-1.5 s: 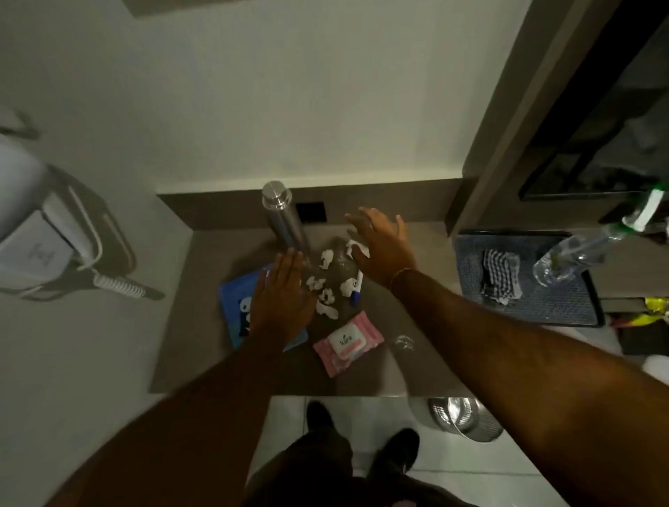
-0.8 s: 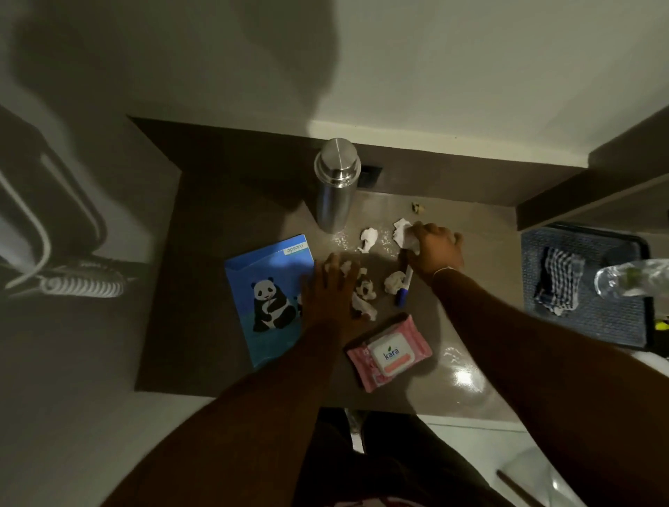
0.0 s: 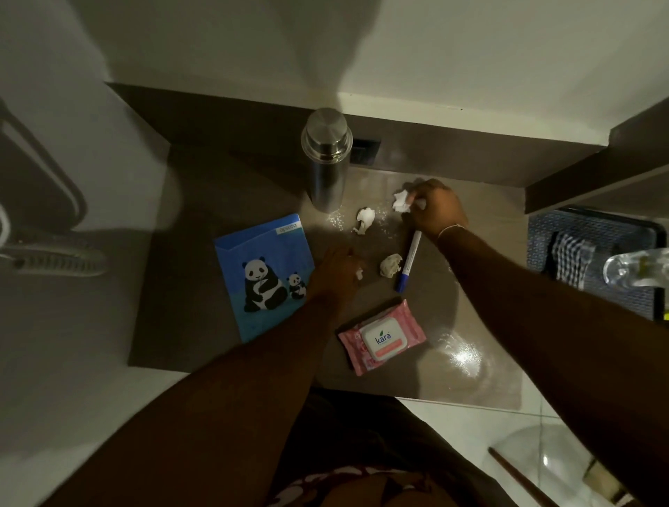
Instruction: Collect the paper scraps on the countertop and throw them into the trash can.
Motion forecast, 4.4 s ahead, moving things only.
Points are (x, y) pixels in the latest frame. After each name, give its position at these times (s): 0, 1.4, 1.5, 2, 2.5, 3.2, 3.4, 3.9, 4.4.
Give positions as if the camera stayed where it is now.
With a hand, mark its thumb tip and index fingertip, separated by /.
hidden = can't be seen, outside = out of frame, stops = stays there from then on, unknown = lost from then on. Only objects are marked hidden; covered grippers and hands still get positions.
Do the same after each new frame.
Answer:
crumpled white paper scraps: (385, 243) (427, 278) (435, 286) (480, 332) (554, 454) (493, 413) (475, 386) (499, 380) hidden
left hand: (355, 271)/(359, 257) (423, 283)/(439, 272) (428, 285)/(442, 272) (481, 359)/(487, 324) (575, 493)/(576, 449) (471, 404)/(471, 376) (454, 391)/(455, 366) (495, 446)/(511, 426) (582, 410)/(599, 364)
right hand: (411, 210)/(410, 200) (430, 250)/(406, 250) (441, 244)/(410, 250) (483, 291)/(447, 301) (567, 436)/(541, 432) (507, 398)/(495, 401) (493, 380)/(482, 382) (518, 398)/(524, 389) (608, 392)/(643, 367)

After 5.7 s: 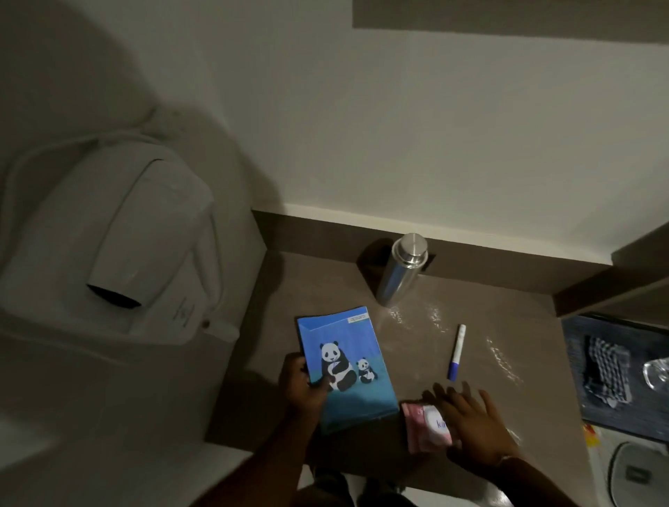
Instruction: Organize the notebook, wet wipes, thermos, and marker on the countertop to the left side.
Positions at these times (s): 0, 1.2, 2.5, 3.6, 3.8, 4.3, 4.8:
blue panda notebook: (346, 366) (271, 383) (272, 376) stops
pink wet wipes pack: (432, 428) (286, 310) stops
steel thermos: (401, 270) (401, 270) (269, 239) stops
white marker with blue cap: (457, 351) (457, 351) hidden (407, 343) (346, 353) (287, 382) (279, 392)
left hand: (331, 384)/(314, 367) (305, 450)/(294, 406) (300, 392)/(295, 361) (372, 358)/(380, 366) (353, 365)/(359, 377) (293, 395)/(281, 396) (347, 397)/(340, 378)
right hand: (445, 458)/(431, 393) (299, 314)/(306, 302) (259, 263)/(276, 243) (402, 359)/(413, 369) (342, 383)/(348, 381) (364, 405)/(361, 397) (424, 387)/(425, 391)

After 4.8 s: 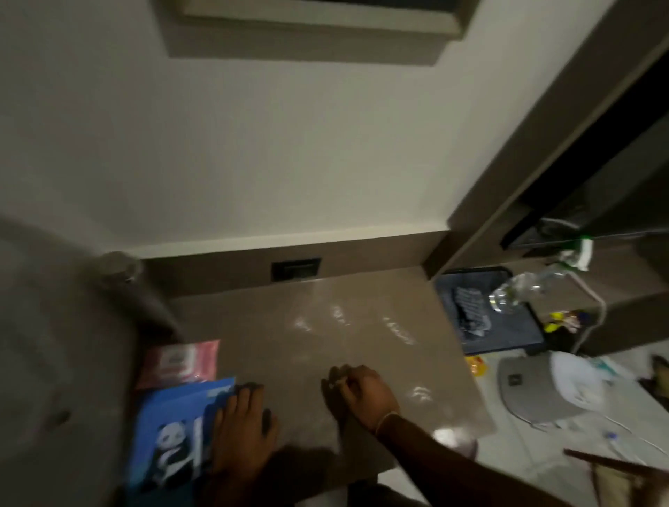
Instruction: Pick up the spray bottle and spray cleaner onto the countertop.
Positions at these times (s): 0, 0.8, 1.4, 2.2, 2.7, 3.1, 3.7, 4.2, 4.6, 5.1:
clear spray bottle: (531, 284) (572, 276) (571, 294) (571, 470) (572, 480) (549, 462) (505, 462) (495, 477) (501, 460) (503, 447)
left hand: (273, 424)/(262, 409) (409, 371)/(387, 339) (396, 371)/(377, 338) (340, 400)/(324, 364) (318, 417)/(302, 383) (308, 417)/(291, 382) (284, 437)/(269, 403) (272, 454)/(261, 412) (279, 451)/(269, 411) (278, 453)/(278, 419)
right hand: (342, 381)/(345, 384) (557, 261)/(580, 261) (589, 257)/(588, 268) (499, 441)/(503, 440) (500, 415)/(511, 423) (475, 382)/(483, 387) (422, 383)/(425, 377) (405, 407)/(406, 405) (431, 371)/(437, 375) (442, 367)/(445, 366)

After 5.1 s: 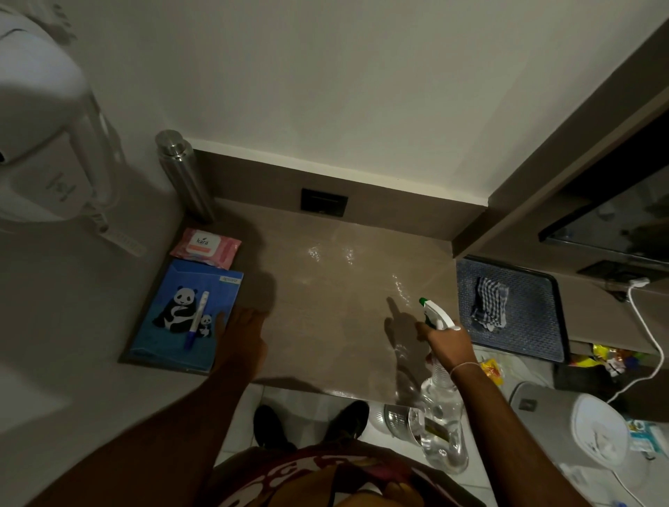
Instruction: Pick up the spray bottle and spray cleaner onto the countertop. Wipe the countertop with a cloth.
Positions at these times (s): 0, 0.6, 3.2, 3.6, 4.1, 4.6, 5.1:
clear spray bottle: (442, 402) (449, 433) (532, 374) (556, 321) (552, 310) (566, 315) (566, 315)
left hand: (253, 337)/(263, 314) (251, 333)/(256, 314) (307, 312)/(303, 314) (309, 324)/(311, 330) (323, 332)/(335, 334) (369, 325)/(371, 293) (354, 327)/(354, 298)
right hand: (423, 327)/(429, 329) (409, 361)/(413, 361) (637, 317)/(625, 317) (646, 282)/(630, 288) (602, 290)/(634, 299) (477, 299)/(498, 287) (504, 303)/(504, 291)

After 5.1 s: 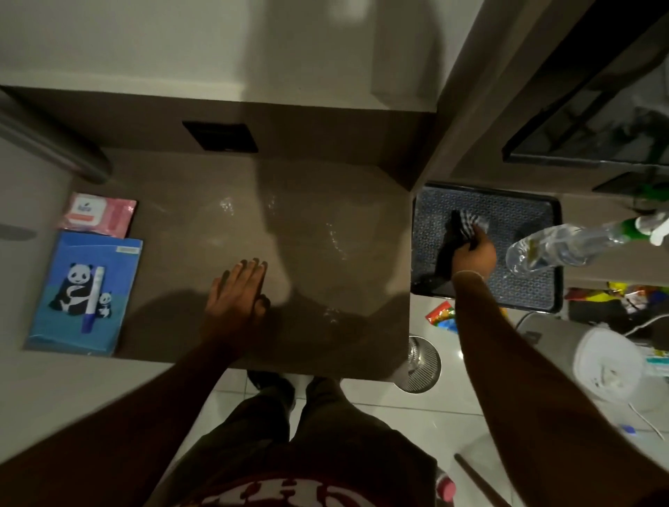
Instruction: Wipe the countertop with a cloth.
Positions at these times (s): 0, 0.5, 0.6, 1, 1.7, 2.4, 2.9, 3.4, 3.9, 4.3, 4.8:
black and white checkered cloth: (470, 228) (359, 302) (356, 300) (203, 293) (376, 295) (310, 288) (170, 208) (179, 315) (173, 178) (175, 333) (356, 288)
left hand: (261, 298)/(261, 262) (192, 298)/(187, 271) (175, 304)/(170, 282) (125, 297)/(123, 270) (115, 294)/(112, 266) (138, 278)/(133, 252) (130, 281)/(124, 252) (130, 281)/(128, 252) (134, 287)/(122, 250) stops
right hand: (471, 246)/(475, 230) (354, 330)/(356, 299) (342, 325)/(349, 294) (183, 321)/(196, 290) (352, 296)/(382, 287) (290, 304)/(305, 280) (163, 236)/(167, 212) (169, 345)/(153, 317) (166, 203)/(172, 177) (169, 363)/(150, 338) (326, 294)/(356, 285)

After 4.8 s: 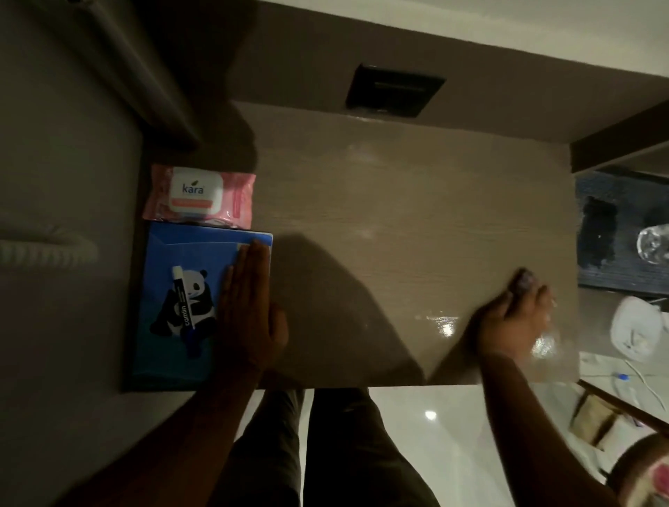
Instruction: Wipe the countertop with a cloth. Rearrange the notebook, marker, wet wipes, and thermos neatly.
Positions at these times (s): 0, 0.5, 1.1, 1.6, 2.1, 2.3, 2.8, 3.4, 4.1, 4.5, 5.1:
black and white checkered cloth: (525, 284) (321, 342) (328, 132) (547, 159) (367, 288) (418, 323) (494, 201) (449, 339) outside outside outside
left hand: (271, 301)/(257, 249) (274, 300)/(260, 249) (268, 297)/(257, 253) (269, 297)/(258, 251) (269, 301)/(259, 250) (271, 301)/(260, 250) (271, 297)/(262, 249) (298, 312)/(282, 264) (522, 316)/(504, 278) (487, 304)/(465, 258) (245, 310)/(185, 286)
right hand: (504, 295)/(528, 282) (318, 378)/(307, 341) (319, 168)/(320, 135) (526, 175)/(546, 154) (337, 334)/(335, 299) (406, 351)/(406, 320) (466, 224)/(482, 196) (426, 290)/(394, 286) outside/(658, 254) (626, 242)/(623, 221) (402, 264)/(384, 254)

